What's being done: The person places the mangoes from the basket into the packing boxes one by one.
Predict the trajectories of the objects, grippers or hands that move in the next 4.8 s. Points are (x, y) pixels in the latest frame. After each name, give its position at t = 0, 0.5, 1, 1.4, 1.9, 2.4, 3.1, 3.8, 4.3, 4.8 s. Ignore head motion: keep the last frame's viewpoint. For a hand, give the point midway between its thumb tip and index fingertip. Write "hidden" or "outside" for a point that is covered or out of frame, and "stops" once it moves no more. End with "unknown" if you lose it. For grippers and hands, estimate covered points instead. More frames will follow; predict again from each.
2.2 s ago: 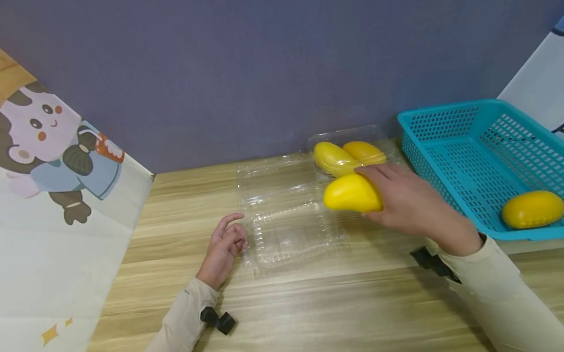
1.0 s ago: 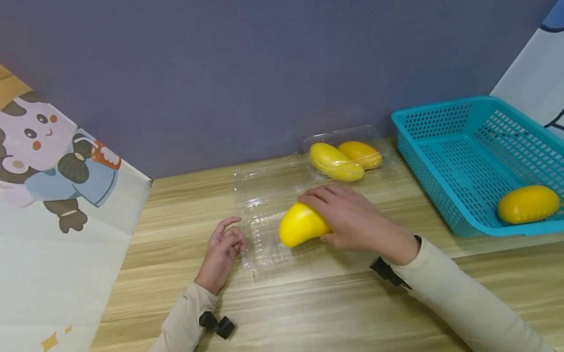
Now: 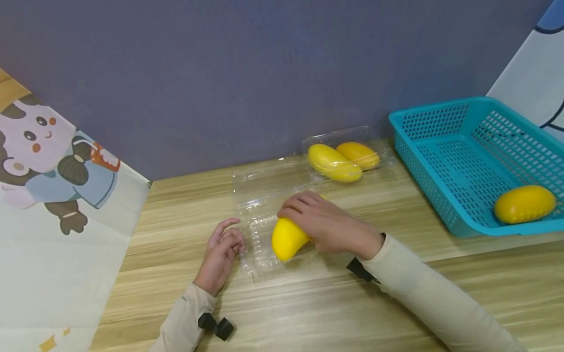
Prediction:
long yellow mango: (293, 232) (293, 230) (296, 229) (294, 231) (287, 234) (281, 235) (272, 237) stops
right hand: (296, 227) (298, 231) (306, 216) (304, 220) (298, 225) (291, 227) (281, 230) stops

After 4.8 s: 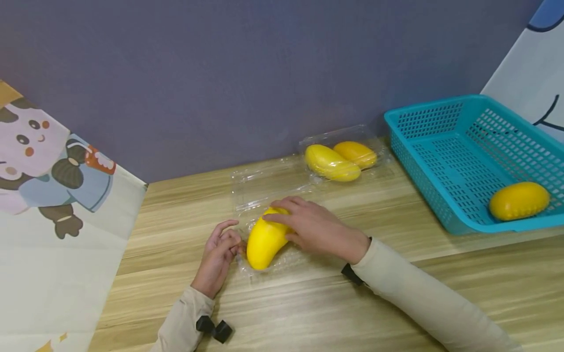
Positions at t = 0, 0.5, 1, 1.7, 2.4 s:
right hand: (277, 228) (298, 221) (333, 210) (391, 188) (458, 175)

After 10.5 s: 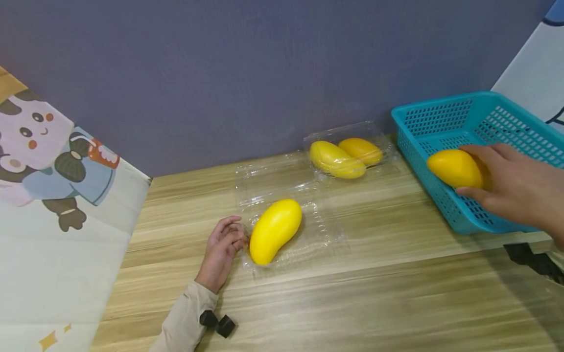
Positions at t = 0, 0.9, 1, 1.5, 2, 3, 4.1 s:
small orange-yellow mango: (459, 170) (389, 182) (374, 186) (333, 203) (317, 223) (311, 236) (311, 237)
right hand: (463, 168) (394, 184) (381, 188) (340, 204) (326, 220) (317, 234) (316, 236)

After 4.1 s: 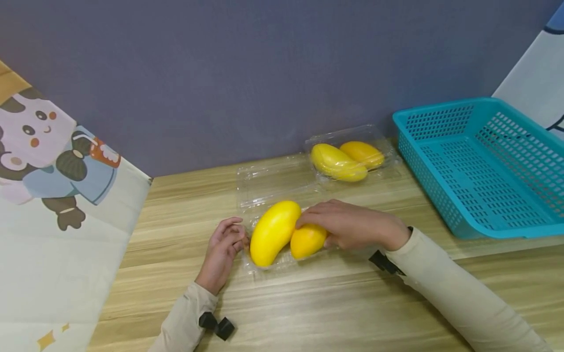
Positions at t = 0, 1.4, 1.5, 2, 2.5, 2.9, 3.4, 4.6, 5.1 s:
left hand: (243, 227) (243, 227) (243, 227) (243, 227) (243, 227) (244, 227) (243, 227) (240, 237) (239, 238)
right hand: (316, 238) (316, 239) (315, 239) (311, 242) (312, 241) (313, 240) (310, 238) (295, 238) (282, 242)

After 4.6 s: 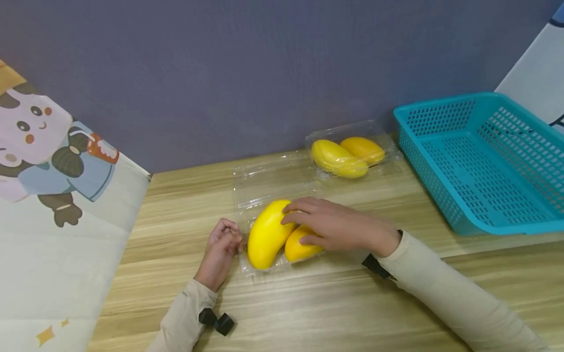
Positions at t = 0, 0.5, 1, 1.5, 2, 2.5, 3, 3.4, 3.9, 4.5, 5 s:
left hand: (239, 234) (238, 235) (237, 234) (234, 209) (231, 189) (233, 188) (228, 182) (224, 183) (221, 188) (225, 201) (227, 223)
right hand: (295, 235) (281, 239) unknown

